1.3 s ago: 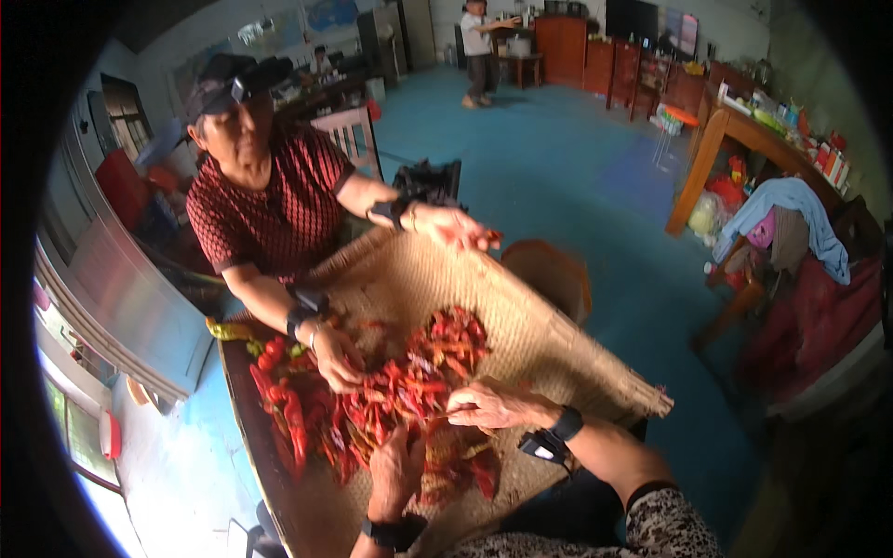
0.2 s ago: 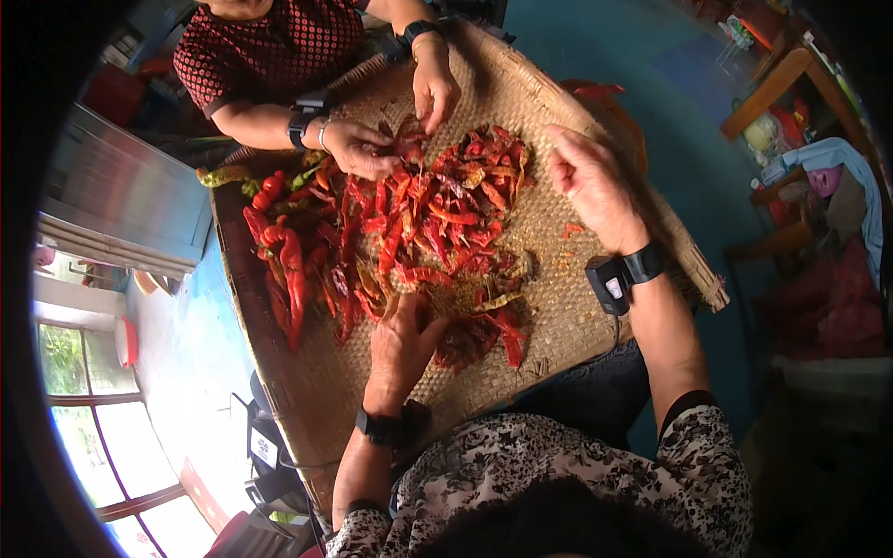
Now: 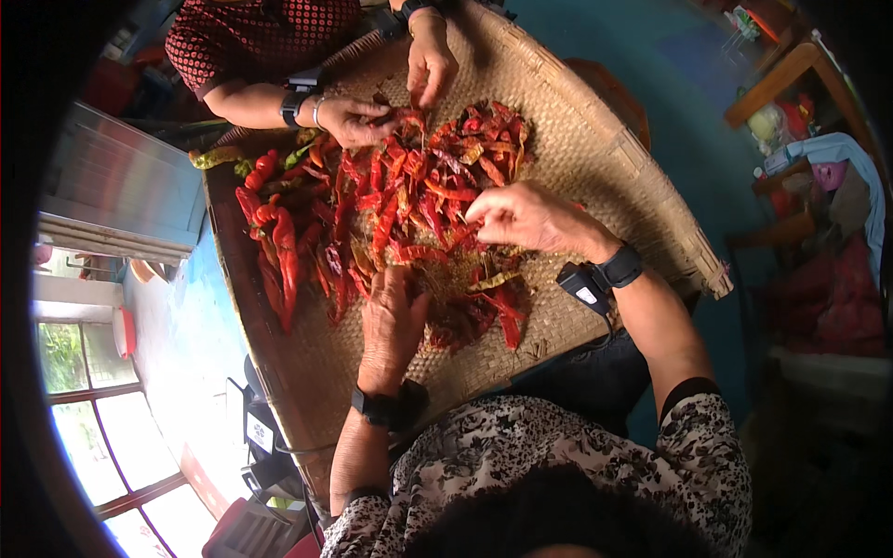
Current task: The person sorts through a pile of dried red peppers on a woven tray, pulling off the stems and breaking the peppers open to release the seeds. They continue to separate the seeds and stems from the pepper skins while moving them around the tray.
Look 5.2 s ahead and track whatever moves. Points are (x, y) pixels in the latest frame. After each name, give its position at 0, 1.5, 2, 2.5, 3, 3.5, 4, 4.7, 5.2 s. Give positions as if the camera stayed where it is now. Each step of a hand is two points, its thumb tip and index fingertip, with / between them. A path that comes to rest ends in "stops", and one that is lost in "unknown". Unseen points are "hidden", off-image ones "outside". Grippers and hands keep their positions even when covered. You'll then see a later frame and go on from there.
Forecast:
dried orange-red pepper: hidden (385, 252) (384, 270) (433, 256) (585, 67) hidden hidden hidden hidden
dried red pepper skin: hidden (483, 286) (528, 195) hidden hidden hidden hidden hidden hidden
small dried red pepper: hidden hidden hidden hidden (424, 284) (446, 266) hidden hidden hidden
left hand: (422, 292)/(408, 271) (403, 266)/(398, 255) (408, 284)/(404, 280) (441, 270)/(436, 262) (436, 300)/(432, 298) (462, 297)/(457, 296) (445, 309)/(438, 295) (445, 327)/(440, 308) (480, 321)/(461, 292)
right hand: (482, 227)/(476, 214) (490, 298)/(497, 273) (516, 164)/(511, 177) (460, 280)/(452, 248) (572, 102)/(548, 102) (457, 278)/(468, 266) (473, 256)/(467, 238) (478, 248)/(489, 243) (494, 204)/(481, 189)

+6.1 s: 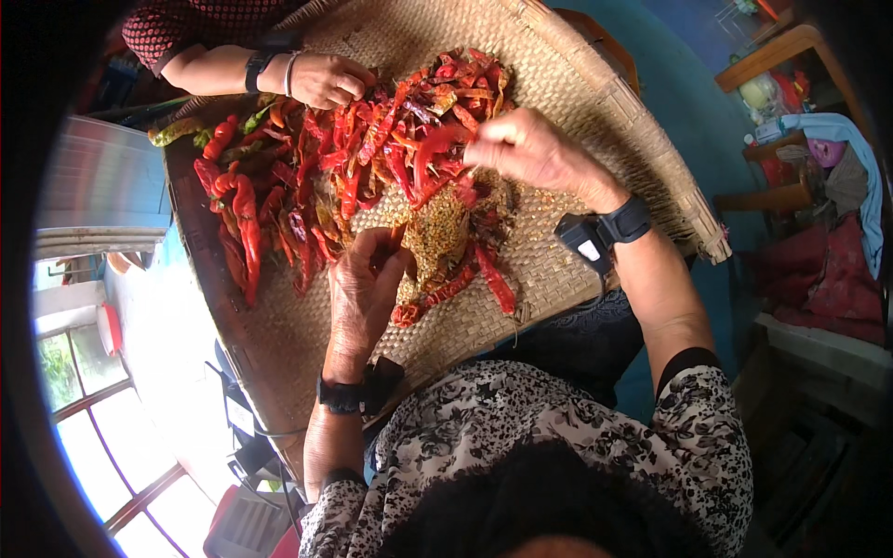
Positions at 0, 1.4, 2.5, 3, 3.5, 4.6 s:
yellowish dried pepper: hidden hidden (428, 198) (589, 31) hidden hidden
left hand: (403, 248)/(398, 236) (415, 213)/(421, 200) (435, 220)/(429, 216) (477, 218)/(491, 185) (439, 226)/(443, 218) (417, 245)/(415, 226)
right hand: (466, 152)/(480, 159) (586, 42)/(564, 49) (441, 209)/(432, 188) (610, 29)/(589, 36) (466, 159)/(456, 152) (466, 217)/(477, 212)

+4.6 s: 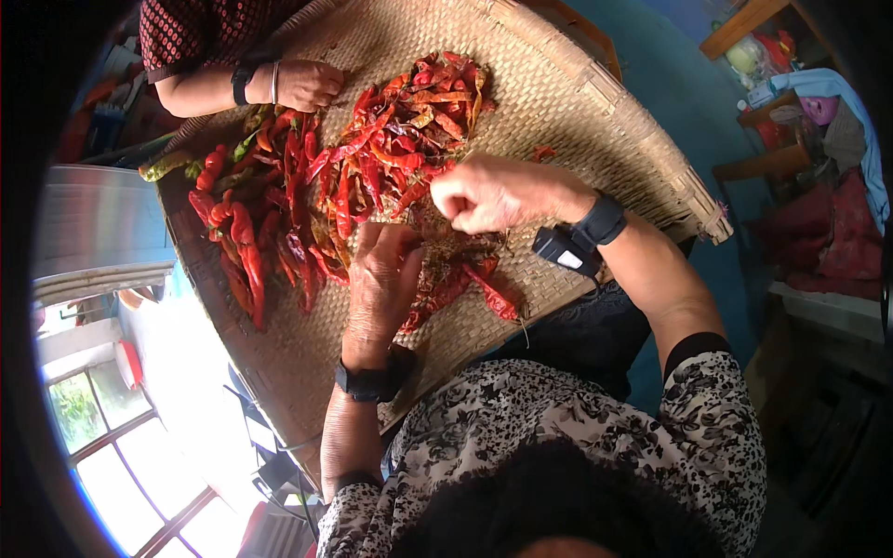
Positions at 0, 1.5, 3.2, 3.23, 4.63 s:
left hand: (415, 251)/(409, 233) (410, 289)/(394, 268) (414, 257)/(403, 245) (416, 250)/(404, 239) (475, 277)/(471, 259)
right hand: (460, 218)/(470, 212) (561, 18)/(546, 22) (427, 263)/(408, 237) (425, 259)/(406, 232) (443, 210)/(428, 190)

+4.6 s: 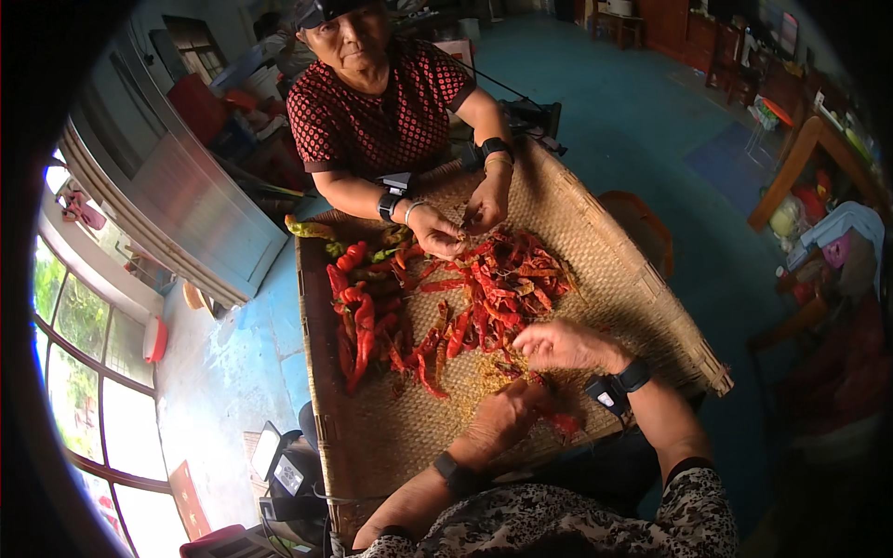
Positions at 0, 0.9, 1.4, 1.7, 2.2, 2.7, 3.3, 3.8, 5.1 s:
long-stemmed dried red pepper: (561, 421) (561, 421) (546, 398) (569, 308) hidden hidden hidden hidden hidden
dried red pepper: hidden hidden hidden hidden (512, 353) (625, 233) hidden hidden hidden
left hand: (533, 412)/(534, 399) (513, 417)/(508, 401) (496, 416)/(493, 412) (492, 404)/(488, 399) (508, 347)/(507, 343) (421, 353)/(399, 329) (509, 362)/(511, 349) (518, 359)/(514, 352) (442, 393)/(424, 363)
right hand: (526, 357)/(517, 341) (534, 388)/(537, 377) (544, 386)/(544, 382) (567, 299)/(562, 301) (505, 370)/(506, 356) (633, 231)/(618, 226) (538, 343)/(525, 327) (525, 369)/(516, 360) (630, 232)/(615, 234)

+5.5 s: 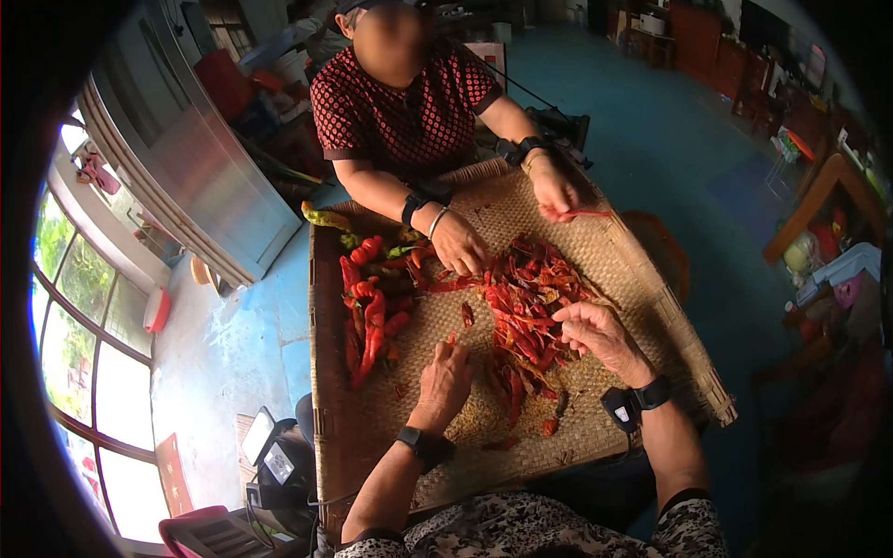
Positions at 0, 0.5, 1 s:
bright red pepper: (452, 343) (518, 362) (654, 240)
left hand: (470, 367)/(465, 349) (517, 377)/(512, 360) (502, 331)/(492, 316)
right hand: (565, 322)/(555, 319) (524, 369)/(522, 367) (659, 244)/(649, 251)

